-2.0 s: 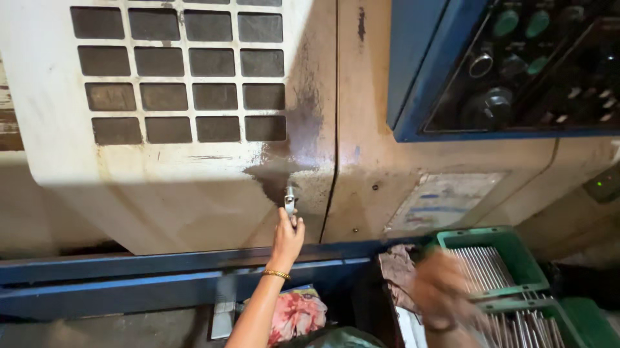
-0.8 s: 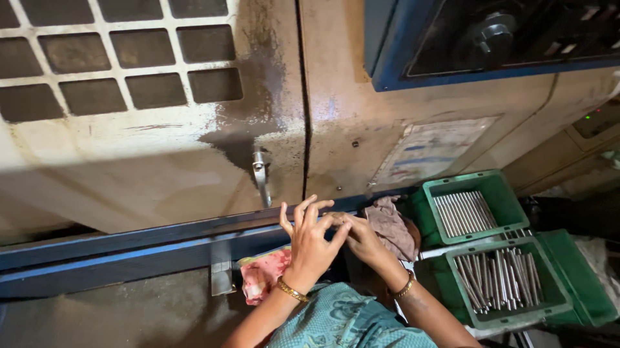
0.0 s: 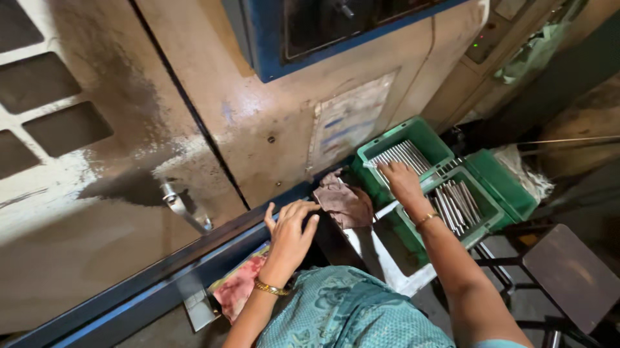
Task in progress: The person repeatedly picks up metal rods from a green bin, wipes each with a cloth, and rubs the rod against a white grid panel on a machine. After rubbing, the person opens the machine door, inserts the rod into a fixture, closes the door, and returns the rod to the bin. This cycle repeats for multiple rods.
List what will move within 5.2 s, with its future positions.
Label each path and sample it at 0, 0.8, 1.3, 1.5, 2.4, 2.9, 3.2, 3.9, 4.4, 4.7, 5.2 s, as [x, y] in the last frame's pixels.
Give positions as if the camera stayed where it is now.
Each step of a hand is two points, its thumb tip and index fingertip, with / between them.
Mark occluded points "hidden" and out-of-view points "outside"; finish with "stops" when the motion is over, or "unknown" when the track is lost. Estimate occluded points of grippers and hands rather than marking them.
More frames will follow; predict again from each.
pinkish-brown wiping cloth: [342, 201] [342, 201] [342, 201] [342, 201] [342, 201] [342, 201] [340, 187] [348, 178] [263, 255] [270, 283] [204, 301]
shiny metal rod: [384, 176] [359, 191] [356, 186] [360, 184] [412, 152] hidden hidden hidden hidden hidden hidden
left hand: [315, 217]/[315, 209] [368, 195]/[357, 185] [363, 182]/[357, 182] [363, 177]/[357, 178] [359, 180]/[351, 180] [356, 182]/[348, 181] [347, 184]/[341, 182] [311, 230]/[309, 227] [245, 256]/[241, 240] [251, 269]/[250, 249] [186, 287]/[192, 271]
right hand: [389, 175]/[381, 165] [352, 197]/[348, 190] [355, 191]/[348, 183] [362, 191]/[357, 182] [414, 153]/[410, 151] [397, 155]/[395, 145] [332, 208]/[328, 191] [367, 146]/[362, 144] [296, 226]/[277, 228] [237, 269]/[218, 263] [217, 316]/[207, 281]

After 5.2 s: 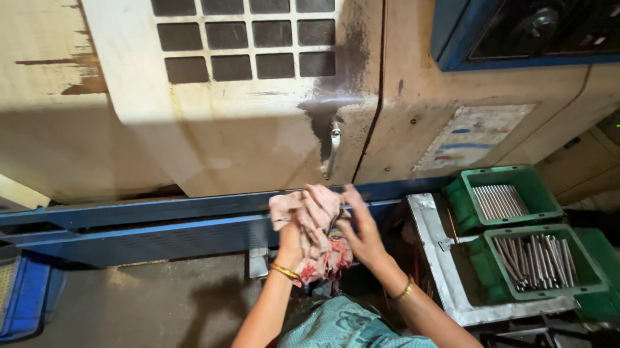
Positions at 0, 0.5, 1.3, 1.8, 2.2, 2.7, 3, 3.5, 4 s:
pinkish-brown wiping cloth: [312, 224] [337, 224] [404, 203] [468, 205] [467, 208] [473, 201] [450, 201] [406, 199] [353, 222]
left hand: [309, 205]/[314, 198] [327, 210]/[343, 206] [389, 219]/[390, 194] [427, 202]/[431, 196] [446, 202]/[457, 203] [437, 187]/[451, 201] [428, 222]/[435, 203] [389, 218]/[391, 202] [351, 205]/[338, 191]
right hand: [339, 223]/[341, 196] [326, 230]/[328, 210] [417, 203]/[393, 200] [484, 201]/[465, 202] [495, 217]/[480, 212] [516, 276]/[524, 280] [514, 268]/[518, 272] [513, 250]/[509, 258] [344, 235]/[348, 216]

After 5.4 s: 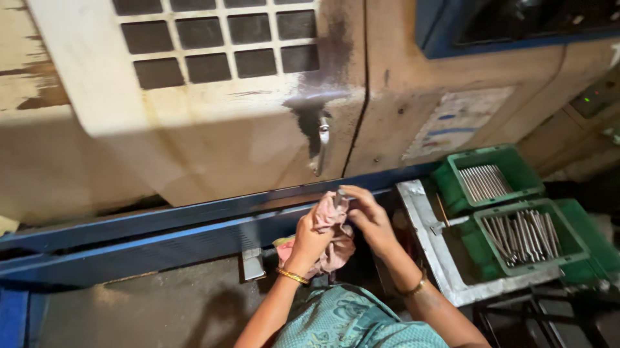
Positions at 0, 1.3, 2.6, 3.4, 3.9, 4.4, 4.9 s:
pinkish-brown wiping cloth: [329, 230] [434, 179] [423, 179] stops
steel rod: [339, 198] hidden [326, 190] [333, 195] [355, 151] [332, 150] [341, 145]
left hand: [339, 222]/[331, 198] [398, 206]/[399, 205] [329, 214]/[334, 210] [330, 200]/[334, 194] [337, 138]/[334, 133] [320, 146]/[317, 131] [309, 155]/[306, 149]
right hand: [350, 210]/[343, 198] [428, 174]/[442, 165] [329, 184]/[323, 175] [319, 204]/[316, 191] [351, 154]/[349, 171] [341, 161]/[348, 174] [359, 149]/[343, 137]

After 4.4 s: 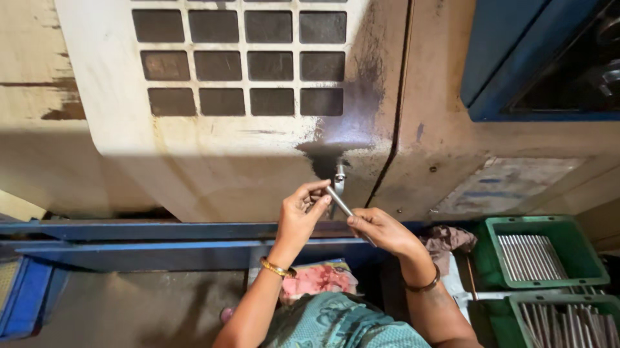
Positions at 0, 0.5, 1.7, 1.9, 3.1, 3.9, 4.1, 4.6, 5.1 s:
steel rod: [342, 205] [353, 203] [425, 145] [423, 110] [425, 100] [365, 66] [362, 66] [362, 82] [358, 71]
left hand: [328, 199]/[328, 182] [316, 205]/[315, 197] [348, 174]/[357, 163] [362, 171]/[377, 156] [355, 105]/[356, 89] [340, 89]/[309, 46] [341, 91]/[311, 48] [339, 86]/[308, 47] [337, 86]/[311, 47]
right hand: [351, 218]/[357, 234] [369, 216]/[354, 195] [397, 140]/[399, 124] [399, 107]/[408, 85] [410, 89]/[419, 81] [344, 64]/[358, 44] [344, 63]/[351, 42] [341, 71]/[344, 68] [333, 69]/[340, 51]

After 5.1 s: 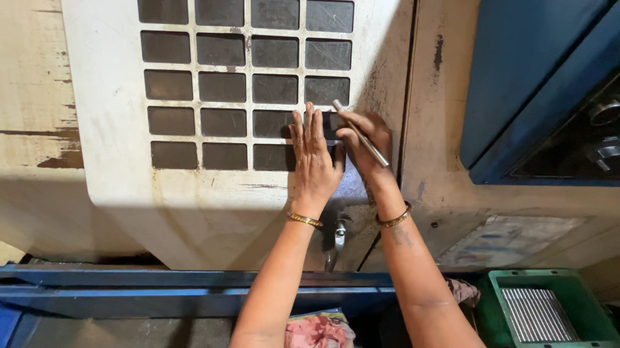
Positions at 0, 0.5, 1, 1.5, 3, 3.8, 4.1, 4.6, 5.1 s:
sliding machine door with white grid panel: [237, 138] [237, 138] [237, 138] [237, 138] [237, 138] [232, 160] [233, 157] [236, 149] [255, 144]
steel rod: [360, 133] [370, 145] [371, 145] [369, 129] [354, 146] [371, 199] [399, 241] [465, 171] [447, 182]
left hand: [339, 145]/[315, 110] [331, 152]/[336, 136] [332, 156]/[337, 130] [335, 148]/[330, 121] [340, 227]/[355, 195] [343, 228]/[353, 205] [335, 227]/[356, 207] [335, 229]/[357, 213] [342, 232]/[358, 217]
right hand: [336, 130]/[343, 114] [365, 147]/[350, 127] [360, 147]/[353, 129] [350, 131]/[360, 109] [338, 140]/[335, 138] [360, 200]/[353, 190] [386, 237]/[385, 221] [452, 163]/[457, 150] [430, 173]/[439, 163]

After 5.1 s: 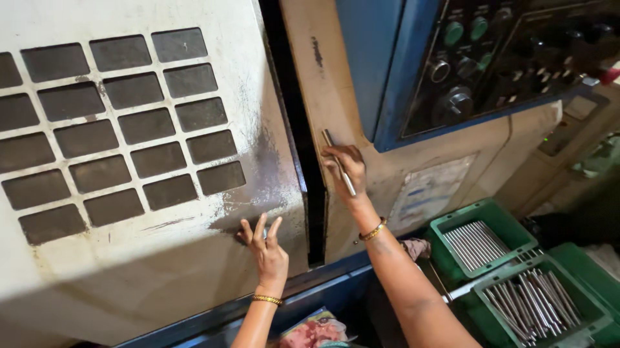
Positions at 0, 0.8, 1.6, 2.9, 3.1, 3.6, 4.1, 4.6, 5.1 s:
sliding machine door with white grid panel: [140, 184] [168, 176] [168, 190] stops
steel rod: [339, 162] [344, 162] [343, 162] [291, 253] [296, 257] [299, 273] [306, 270] [339, 255] [373, 270]
left hand: [273, 238]/[280, 219] [295, 235]/[304, 214] [294, 236]/[306, 216] [272, 279]/[278, 267] [282, 275]/[290, 265] [293, 280]/[301, 280] [296, 282]/[300, 280] [301, 273]/[302, 270] [303, 234]/[300, 236]
right hand: [323, 160]/[328, 149] [329, 157]/[331, 148] [328, 159]/[331, 149] [299, 246]/[292, 229] [301, 256]/[296, 239] [309, 270]/[296, 258] [311, 273]/[305, 250] [337, 248]/[324, 257] [376, 258]/[355, 266]

